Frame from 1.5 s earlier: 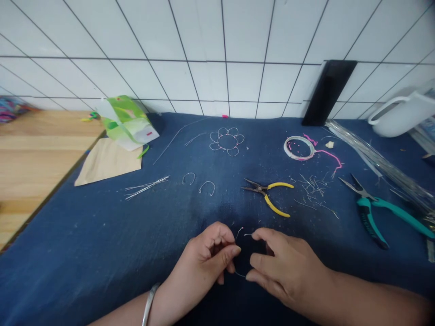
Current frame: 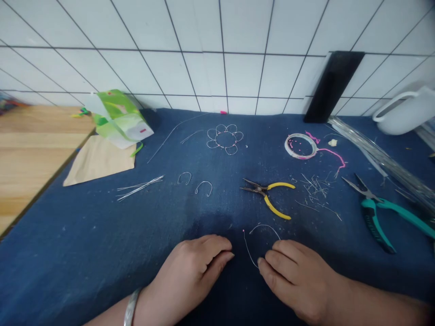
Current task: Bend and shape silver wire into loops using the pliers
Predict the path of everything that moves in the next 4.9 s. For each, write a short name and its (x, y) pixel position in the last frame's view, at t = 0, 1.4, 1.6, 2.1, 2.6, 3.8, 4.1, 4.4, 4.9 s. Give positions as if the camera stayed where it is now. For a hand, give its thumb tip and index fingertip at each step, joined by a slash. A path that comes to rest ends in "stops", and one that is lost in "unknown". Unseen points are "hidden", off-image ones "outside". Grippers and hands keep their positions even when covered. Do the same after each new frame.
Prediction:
left hand: (228, 254)/(234, 255) (228, 256)/(236, 249) (228, 255)/(236, 249) (229, 254)/(236, 248) (229, 256)/(236, 249) (229, 230)/(243, 225) (235, 228)/(247, 229) (237, 230)/(247, 231) (245, 232)/(252, 233)

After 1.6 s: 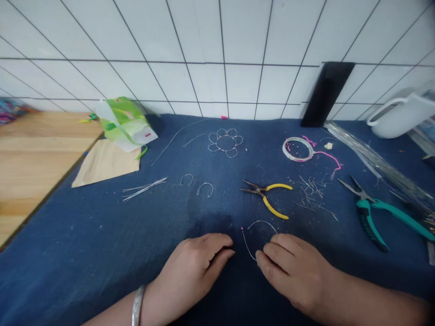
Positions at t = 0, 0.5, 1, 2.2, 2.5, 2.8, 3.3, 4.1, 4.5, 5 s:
large silver wire loop: (260, 243) (259, 245) (258, 244) (259, 243) (261, 245) (261, 244) (266, 243) (270, 237) (262, 242) (240, 234)
left hand: (229, 251)/(236, 247) (229, 251)/(236, 245) (229, 252)/(236, 246) (229, 228)/(242, 223) (235, 226)/(246, 227) (237, 228)/(246, 229) (245, 229)/(251, 231) (226, 206)/(234, 203) (206, 194)/(233, 196) (201, 196)/(230, 197)
right hand: (273, 271)/(255, 261) (272, 276)/(254, 265) (274, 274)/(255, 262) (272, 273)/(254, 262) (275, 276)/(256, 265) (276, 276)/(257, 264) (279, 273)/(264, 264) (288, 259)/(267, 251) (286, 288)/(255, 263) (252, 282)/(234, 263)

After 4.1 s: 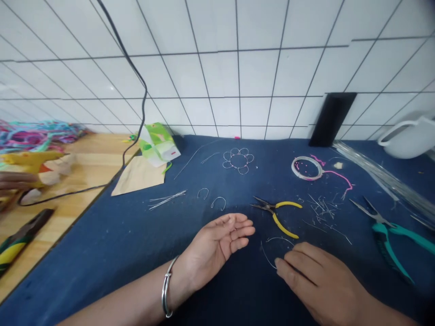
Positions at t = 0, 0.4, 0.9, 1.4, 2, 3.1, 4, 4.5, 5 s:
large silver wire loop: (278, 254) (270, 257) (251, 248) stops
left hand: (238, 221)/(245, 218) (221, 208)/(244, 212) (217, 210)/(242, 213) stops
right hand: (296, 278)/(276, 268) (292, 303)/(264, 277) (261, 295)/(245, 275) (261, 291)/(245, 272) (262, 291)/(245, 273) (263, 280)/(247, 270) (261, 276)/(249, 270) (260, 271)/(251, 270) (262, 266)/(252, 273)

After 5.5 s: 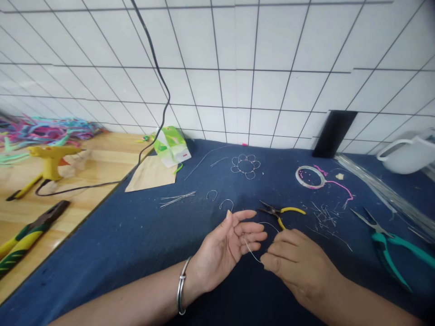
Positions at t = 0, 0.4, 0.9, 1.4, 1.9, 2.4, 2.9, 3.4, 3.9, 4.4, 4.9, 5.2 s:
left hand: (231, 212)/(254, 213) (230, 211)/(253, 213) (231, 211)/(254, 213) (232, 212)/(255, 215) (232, 211)/(255, 215) (232, 211)/(255, 215) (232, 210)/(255, 215) (232, 210)/(254, 214) (232, 211)/(255, 214) (233, 212)/(259, 218) (235, 224)/(255, 212) (238, 253)/(257, 215)
right hand: (272, 261)/(264, 267) (273, 262)/(264, 270) (273, 260)/(264, 271) (274, 262)/(264, 273) (275, 259)/(265, 270) (274, 259)/(266, 270) (274, 260)/(265, 270) (275, 261)/(266, 271) (274, 262)/(268, 273) (273, 265)/(269, 273) (272, 266)/(260, 265) (275, 273)/(259, 263)

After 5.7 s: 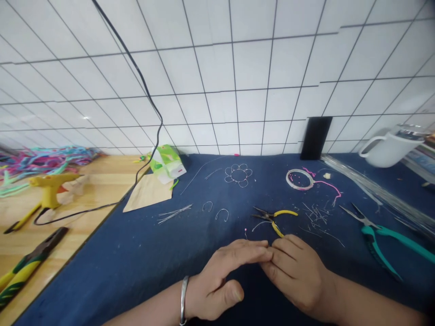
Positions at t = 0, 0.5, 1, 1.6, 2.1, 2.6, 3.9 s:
left hand: (247, 287)/(270, 250) (227, 245)/(237, 239) (239, 237)/(245, 241) (244, 239)/(249, 246) (243, 239)/(246, 243) (242, 237)/(246, 240) (245, 239)/(248, 240)
right hand: (273, 274)/(260, 267) (275, 280)/(257, 267) (273, 283)/(256, 267) (274, 280)/(257, 266) (271, 280)/(256, 266) (272, 283)/(256, 267) (270, 279)/(255, 263)

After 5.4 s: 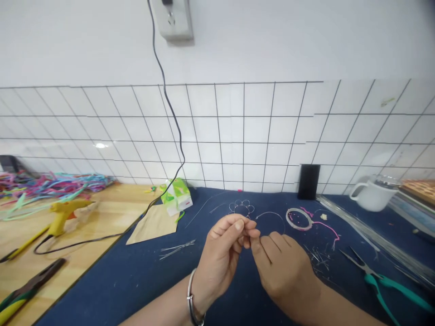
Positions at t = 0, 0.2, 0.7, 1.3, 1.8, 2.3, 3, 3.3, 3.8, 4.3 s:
large silver wire loop: (266, 230) (265, 231) (266, 230) (263, 232) (263, 233) (262, 245) (253, 262) (259, 260) (260, 263) (257, 264)
left hand: (244, 220)/(247, 221) (243, 223)/(247, 223) (240, 221)/(246, 221) (242, 223)/(246, 227) (247, 229)/(249, 229) (251, 234)/(254, 237) (256, 238)/(258, 242) stops
right hand: (258, 248)/(252, 241) (259, 249)/(252, 240) (262, 248)/(253, 234) (257, 249)/(251, 239) (259, 246)/(253, 240) (262, 237)/(257, 234) (268, 229)/(267, 237) (264, 230)/(260, 234) (262, 237)/(256, 237) (262, 239)/(256, 237)

